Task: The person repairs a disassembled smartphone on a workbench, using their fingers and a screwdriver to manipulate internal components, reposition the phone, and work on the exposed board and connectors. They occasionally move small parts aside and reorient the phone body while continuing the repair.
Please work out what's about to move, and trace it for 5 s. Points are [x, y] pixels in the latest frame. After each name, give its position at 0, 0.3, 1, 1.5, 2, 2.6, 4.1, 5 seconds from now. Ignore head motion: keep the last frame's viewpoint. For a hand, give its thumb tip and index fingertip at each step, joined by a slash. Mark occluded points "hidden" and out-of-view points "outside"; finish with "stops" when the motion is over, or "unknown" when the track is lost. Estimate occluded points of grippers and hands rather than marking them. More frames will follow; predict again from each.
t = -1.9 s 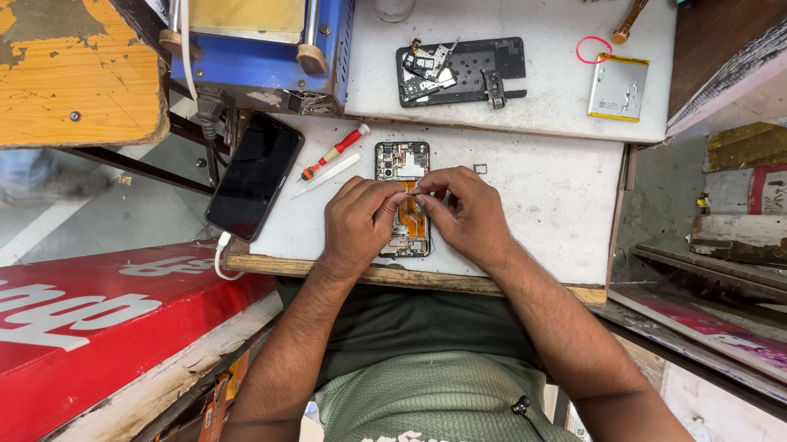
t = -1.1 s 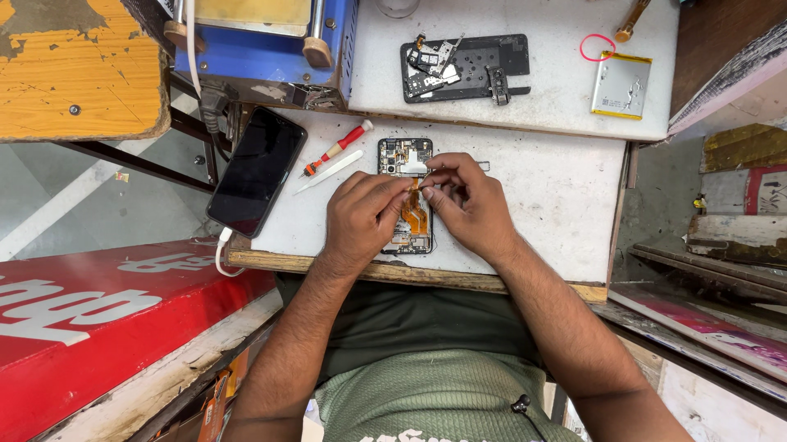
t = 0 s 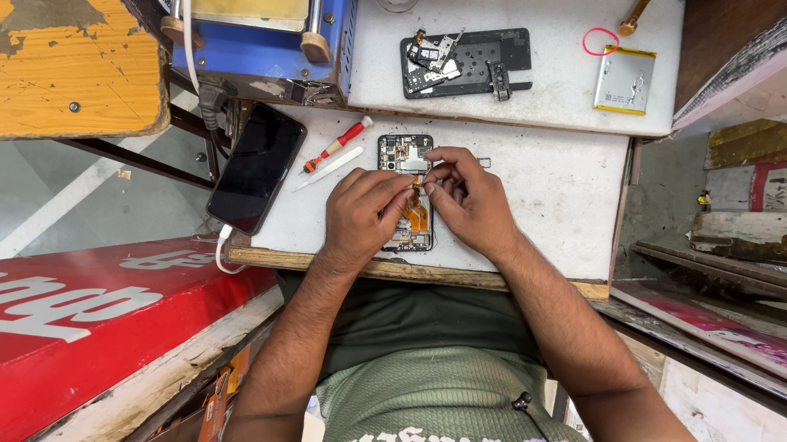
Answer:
tiny phone camera module: [419, 180] [416, 181] [421, 182] [428, 182] [426, 178] [419, 180] [395, 147] [395, 150]
left hand: [410, 192]/[408, 179] [410, 193]/[405, 180] [417, 197]/[411, 181] [419, 189]/[422, 177] [423, 188]/[420, 176] [415, 192]/[410, 177] [389, 152]/[388, 141] [386, 154]/[388, 141]
right hand: [431, 189]/[431, 156] [430, 190]/[430, 156] [430, 185]/[436, 157] [430, 188]/[437, 156] [432, 186]/[438, 155] [428, 182]/[430, 157] [421, 188]/[401, 144] [412, 191]/[405, 148]

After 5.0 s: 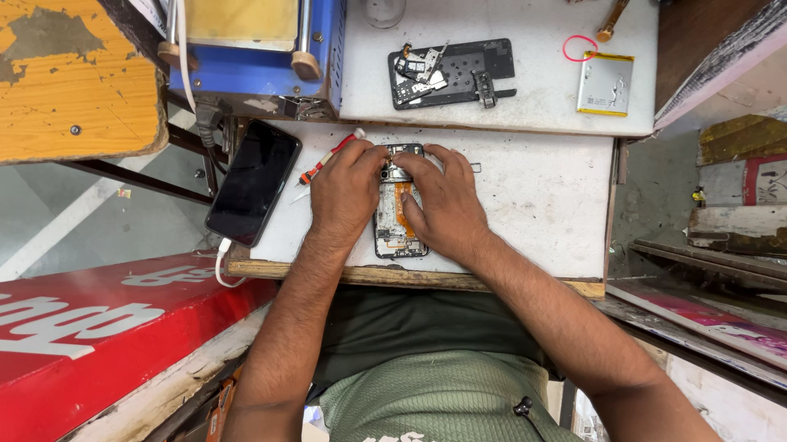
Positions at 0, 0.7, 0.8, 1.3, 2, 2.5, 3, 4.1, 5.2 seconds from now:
left hand: [382, 163]/[383, 150] [384, 164]/[387, 151] [384, 163]/[386, 152] [388, 164]/[387, 151] [377, 169]/[385, 152] [381, 165]/[383, 152] [383, 164]/[381, 151] [429, 207]/[395, 162] [383, 213]/[383, 189]
right hand: [408, 198]/[400, 156] [431, 189]/[419, 150] [427, 192]/[415, 149] [424, 193]/[406, 156] [425, 186]/[411, 155] [423, 191]/[405, 155] [414, 189]/[403, 155] [440, 168]/[429, 151] [480, 213]/[474, 196]

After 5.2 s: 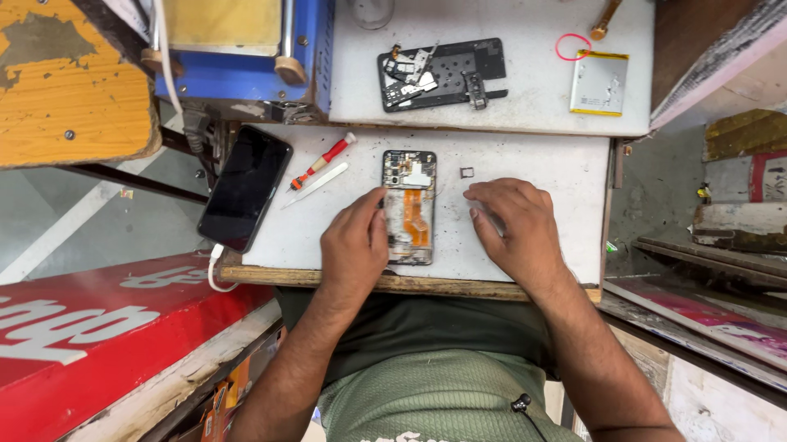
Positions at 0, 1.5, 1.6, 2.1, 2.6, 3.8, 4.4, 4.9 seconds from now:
disassembled smartphone with orange flex cable: [408, 207] [423, 205] [424, 206] [423, 206] [404, 194] [387, 192] stops
thin metal screwdriver: hidden hidden hidden hidden hidden [272, 117] [399, 220] hidden
left hand: [381, 213]/[380, 190] [417, 248]/[422, 221] [419, 246]/[423, 219] [448, 270]/[423, 210] [387, 243]/[400, 198] [288, 112]/[272, 105] [409, 223]/[407, 202] [412, 228]/[411, 215]
right hand: [478, 213]/[472, 196] [432, 198]/[441, 160] [436, 199]/[439, 169] [454, 190]/[442, 163] [484, 181]/[470, 159] [427, 230]/[426, 187] [434, 233]/[421, 201] [431, 233]/[421, 202]

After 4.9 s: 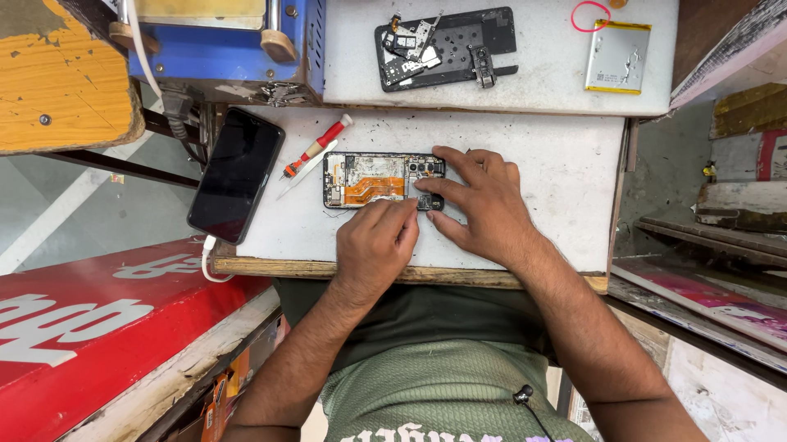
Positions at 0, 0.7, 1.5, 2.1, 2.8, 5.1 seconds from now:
disassembled smartphone with orange flex cable: [384, 182] [382, 180] [385, 173] [390, 162] stops
left hand: [413, 213]/[411, 201] [412, 214]/[410, 203] [403, 220]/[397, 197] [398, 212]/[393, 196] [394, 211]/[395, 194] [401, 209]/[405, 191]
right hand: [432, 218]/[421, 186] [431, 218]/[420, 186] [426, 223]/[429, 184] [411, 226]/[410, 189] [414, 223]/[410, 186] [559, 0]/outside

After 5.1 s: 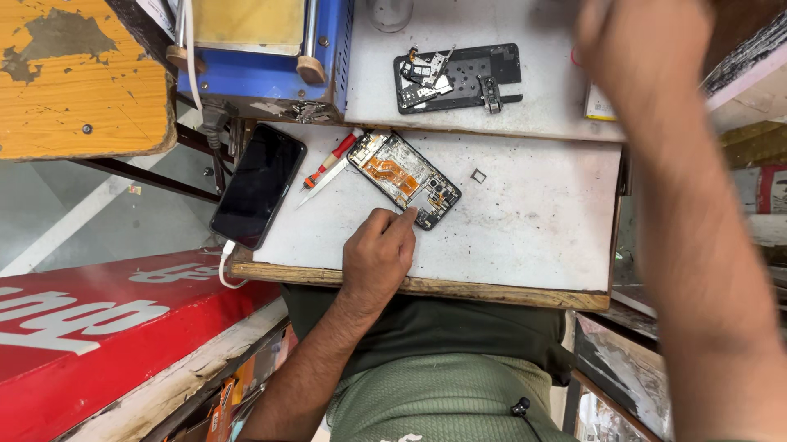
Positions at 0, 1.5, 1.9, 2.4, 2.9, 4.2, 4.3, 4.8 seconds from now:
right hand: [561, 37]/[563, 33] [454, 224]/[430, 210] [479, 426]/[503, 411] outside outside [432, 243]/[422, 216] stops

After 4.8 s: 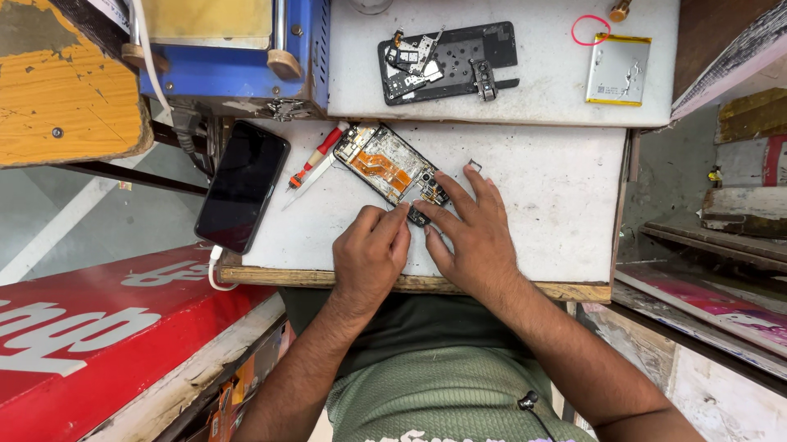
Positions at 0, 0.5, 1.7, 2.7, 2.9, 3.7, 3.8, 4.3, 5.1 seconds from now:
disassembled smartphone with orange flex cable: [391, 173] [389, 170] [390, 170] [395, 171] [394, 170] [393, 183] [397, 184] [410, 189] [443, 207]
thin metal screwdriver: hidden hidden hidden [376, 187] [374, 184] [363, 172] [372, 184] [414, 243] hidden
left hand: [404, 222]/[405, 203] [402, 220]/[404, 202] [399, 212]/[408, 200] [377, 188]/[373, 178] [374, 194]/[372, 184] [354, 177]/[349, 169] [358, 177]/[352, 171] [413, 247]/[409, 239] [380, 209]/[385, 189]
right hand: [431, 231]/[419, 203] [429, 229]/[420, 203] [432, 228]/[432, 200] [423, 235]/[437, 187] [433, 226]/[449, 180] [448, 216]/[450, 189] [447, 217]/[451, 184] [425, 210]/[423, 167] [442, 252]/[418, 206]

